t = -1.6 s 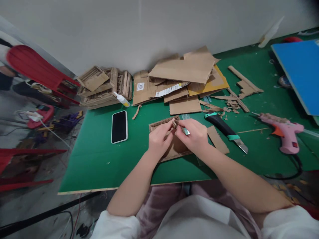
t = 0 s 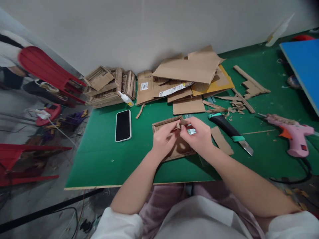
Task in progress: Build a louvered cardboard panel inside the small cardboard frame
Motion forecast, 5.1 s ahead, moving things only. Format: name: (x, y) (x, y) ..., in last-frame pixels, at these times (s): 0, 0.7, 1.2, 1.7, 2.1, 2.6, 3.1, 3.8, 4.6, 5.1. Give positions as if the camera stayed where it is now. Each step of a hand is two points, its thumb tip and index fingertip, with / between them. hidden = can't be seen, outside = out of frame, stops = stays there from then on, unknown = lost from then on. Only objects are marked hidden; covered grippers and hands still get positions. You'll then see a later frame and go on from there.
left hand: (178, 131)/(180, 122) (177, 130)/(178, 123) (178, 131)/(178, 123) (177, 131)/(178, 123) (176, 130)/(177, 122) (174, 131)/(179, 123) (173, 131)/(180, 123) (174, 131)/(178, 123) (172, 124)/(168, 113) (174, 127)/(169, 117)

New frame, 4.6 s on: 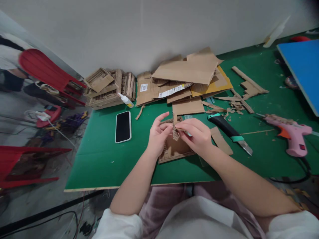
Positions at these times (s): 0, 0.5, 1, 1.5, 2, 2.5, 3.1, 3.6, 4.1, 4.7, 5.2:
left hand: (171, 125)/(167, 113) (174, 127)/(169, 118) (174, 128)/(170, 124) (174, 127)/(169, 124) (175, 127)/(169, 124) (174, 128)/(169, 124) (176, 130)/(169, 125) (176, 129)/(168, 124) (177, 131)/(166, 125) (177, 131)/(168, 126) (176, 130)/(169, 125)

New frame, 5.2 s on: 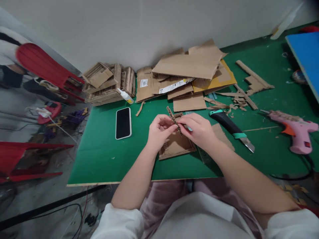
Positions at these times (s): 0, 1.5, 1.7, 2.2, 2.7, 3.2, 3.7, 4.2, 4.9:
left hand: (177, 127)/(170, 121) (177, 125)/(172, 120) (150, 114)/(148, 111) (132, 113)/(121, 112) (170, 124)/(173, 111) (177, 128)/(179, 124) (177, 125)/(171, 121) (178, 127)/(172, 121) (179, 127)/(175, 120)
right hand: (181, 125)/(178, 124) (183, 125)/(175, 119) (186, 122)/(179, 115) (186, 124)/(180, 115) (186, 123)/(180, 113) (183, 125)/(178, 115) (182, 124)/(178, 123) (182, 126)/(178, 125) (182, 125)/(179, 126)

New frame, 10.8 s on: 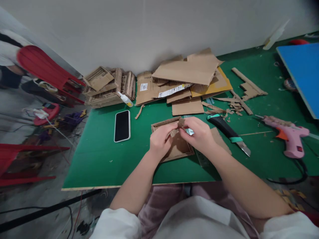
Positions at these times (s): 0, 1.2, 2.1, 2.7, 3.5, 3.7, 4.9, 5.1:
narrow corrugated cardboard strip: (179, 125) (177, 128) (177, 129) (176, 130) stops
left hand: (175, 133)/(178, 127) (177, 133)/(177, 126) (179, 134)/(179, 127) (173, 126)/(170, 116) (175, 128)/(173, 115) stops

